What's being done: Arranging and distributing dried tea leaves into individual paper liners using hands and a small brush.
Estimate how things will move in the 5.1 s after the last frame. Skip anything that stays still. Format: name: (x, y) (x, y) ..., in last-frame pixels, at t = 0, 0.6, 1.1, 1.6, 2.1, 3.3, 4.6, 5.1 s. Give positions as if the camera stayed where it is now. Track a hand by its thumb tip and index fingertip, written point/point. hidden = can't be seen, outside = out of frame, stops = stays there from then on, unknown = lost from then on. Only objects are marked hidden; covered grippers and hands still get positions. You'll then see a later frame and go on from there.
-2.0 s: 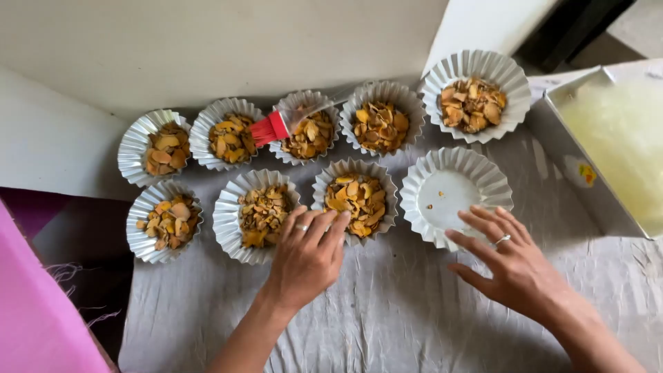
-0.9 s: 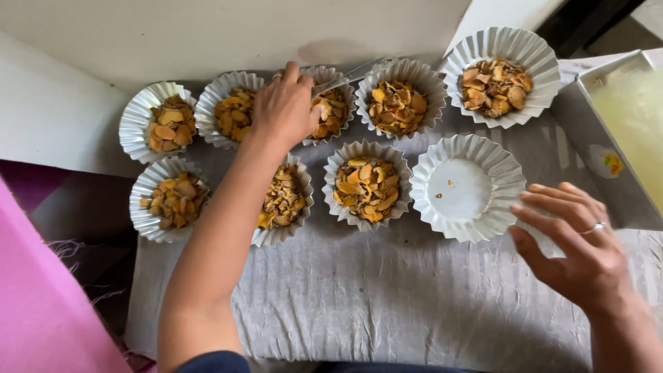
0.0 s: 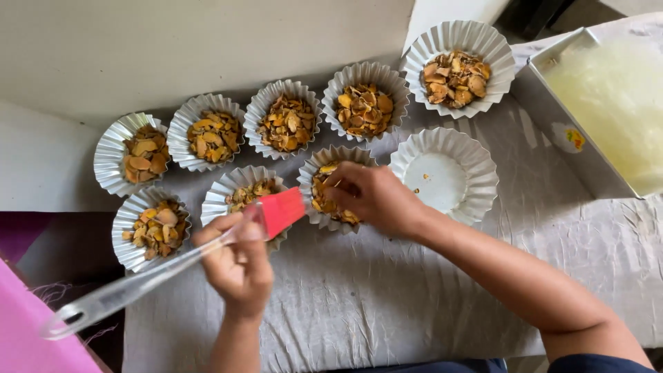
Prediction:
red silicone brush with clear handle: (192, 257) (247, 245) (247, 245) (289, 237) (259, 255) stops
narrow dried orange slice: hidden (401, 180) (440, 184) stops
round dried tan slice: hidden hidden hidden hidden hidden (348, 180) (442, 181) (442, 181)
left hand: (257, 228)/(241, 219) (298, 210)/(288, 203) (294, 208)/(279, 197) (332, 212)/(323, 201) (303, 219)/(282, 210) (314, 221)/(294, 210) (304, 211)/(289, 201) (305, 212)/(291, 202)
right hand: (329, 195)/(327, 184) (413, 192)/(400, 178) (346, 184)/(342, 172) (361, 196)/(361, 181) (405, 185)/(399, 162) (356, 179)/(350, 180) (368, 200)/(368, 191) (359, 207)/(356, 186)

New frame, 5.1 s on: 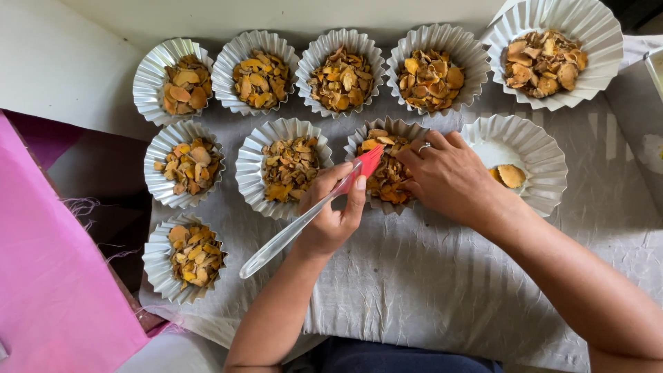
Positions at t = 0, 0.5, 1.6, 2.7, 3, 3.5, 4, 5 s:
red silicone brush with clear handle: (315, 210) (315, 213) (312, 209) (318, 210) (299, 209) (299, 210) (311, 224) (308, 210)
pinch of dried orange slices: hidden hidden hidden hidden hidden (386, 159) (409, 163) (499, 191)
left hand: (361, 178)/(349, 164) (364, 181)/(352, 166) (360, 182)/(345, 165) (368, 185)/(360, 170) (347, 180)/(329, 164) (346, 174)/(333, 162) (378, 187)/(367, 172) (357, 182)/(345, 168)
right hand: (406, 184)/(407, 161) (411, 172)/(415, 165) (471, 183)/(468, 160) (468, 195)/(459, 181) (464, 192)/(468, 165) (395, 162)/(395, 158) (419, 165)/(417, 157) (399, 174)/(397, 166)

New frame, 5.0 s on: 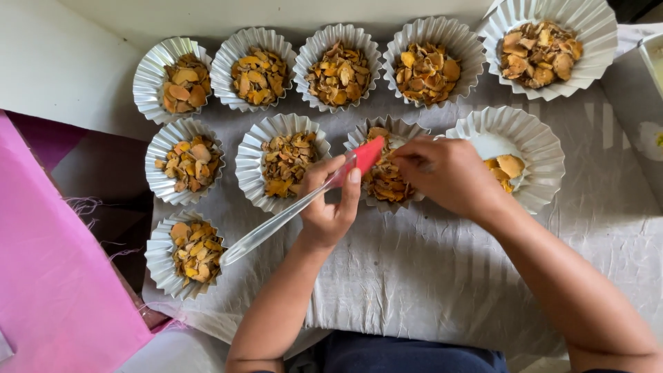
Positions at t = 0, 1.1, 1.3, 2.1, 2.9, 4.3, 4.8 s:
red silicone brush with clear handle: (307, 200) (296, 204) (295, 206) (308, 189) (290, 201) (331, 214) (296, 201)
pinch of dried orange slices: hidden hidden hidden (405, 141) (484, 166) hidden (475, 183)
curved dried orange slice: hidden hidden hidden hidden hidden (403, 144) (503, 161)
left hand: (354, 173)/(342, 159) (341, 173)/(320, 159) (342, 170)/(323, 157) (361, 174)/(350, 158) (346, 178)/(331, 162) (384, 187)/(373, 172) (348, 175)/(332, 158)
right hand: (396, 164)/(394, 156) (417, 166)/(419, 139) (380, 185)/(385, 165) (406, 152)/(404, 145) (498, 186)/(488, 164) (408, 156)/(406, 143) (489, 163)/(487, 143)

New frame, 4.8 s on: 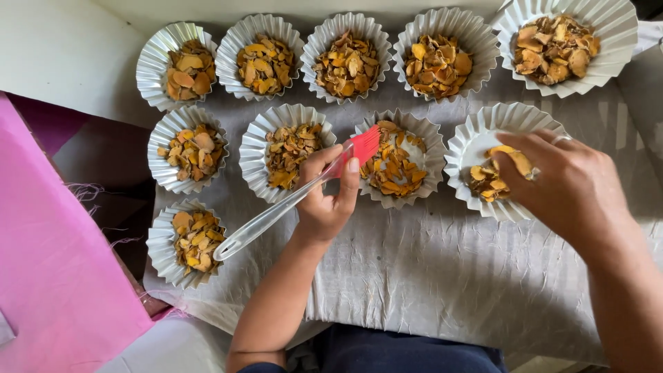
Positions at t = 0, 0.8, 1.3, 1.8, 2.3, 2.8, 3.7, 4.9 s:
red silicone brush with clear handle: (300, 193) (309, 197) (343, 203) (308, 194) (313, 195) (302, 191) (304, 186) (310, 200)
pinch of dried orange slices: hidden hidden hidden hidden hidden (414, 145) (488, 167) (512, 169)
left hand: (353, 167)/(337, 149) (361, 171)/(346, 154) (388, 180)/(382, 167) (358, 168)/(343, 149) (361, 166)/(347, 151) (361, 172)/(348, 154) (357, 169)/(341, 150) (365, 182)/(350, 163)
right hand: (497, 157)/(496, 137) (404, 149)/(402, 135) (437, 155)/(431, 144) (429, 173)/(431, 147) (397, 158)/(400, 156) (424, 146)/(420, 140) (464, 161)/(468, 149) (400, 158)/(400, 147)

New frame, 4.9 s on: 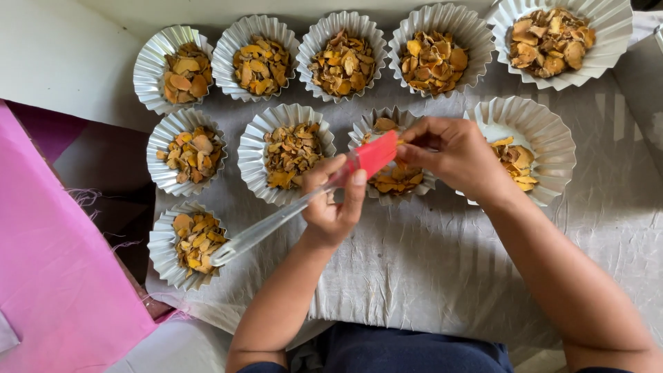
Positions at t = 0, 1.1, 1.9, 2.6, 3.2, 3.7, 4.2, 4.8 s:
red silicone brush with clear handle: (309, 198) (306, 194) (317, 187) (305, 192) (299, 187) (311, 180) (314, 183) (326, 158)
left hand: (363, 179)/(348, 161) (356, 164)/(339, 147) (371, 171)/(357, 155) (356, 168)/(341, 152) (350, 157)/(332, 141) (368, 167)/(352, 140) (367, 166)/(355, 145) (373, 153)/(367, 136)
right hand: (398, 155)/(397, 143) (391, 185)/(392, 170) (392, 151)/(385, 138) (516, 174)/(513, 160) (378, 173)/(375, 154) (405, 157)/(403, 135) (443, 158)/(438, 139) (463, 171)/(457, 146)

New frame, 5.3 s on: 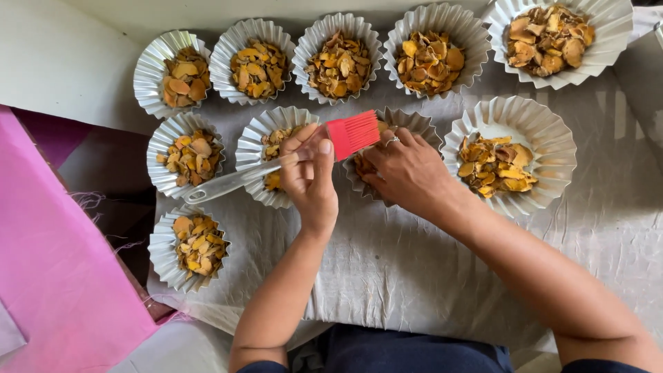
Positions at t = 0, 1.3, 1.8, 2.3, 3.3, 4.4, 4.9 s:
red silicone brush with clear handle: (285, 160) (293, 177) (284, 174) (284, 175) (285, 175) (309, 198) (321, 214)
left hand: (329, 143)/(317, 127) (347, 160)/(335, 140) (333, 153)/(319, 134) (336, 153)/(320, 134) (338, 153)/(322, 134) (362, 172)/(348, 155) (373, 185)/(362, 171)
right hand: (364, 177)/(374, 156) (483, 151)/(481, 137) (396, 150)/(392, 132) (378, 155)/(388, 144) (378, 180)/(390, 143) (391, 157)/(394, 149) (397, 149)/(399, 141)

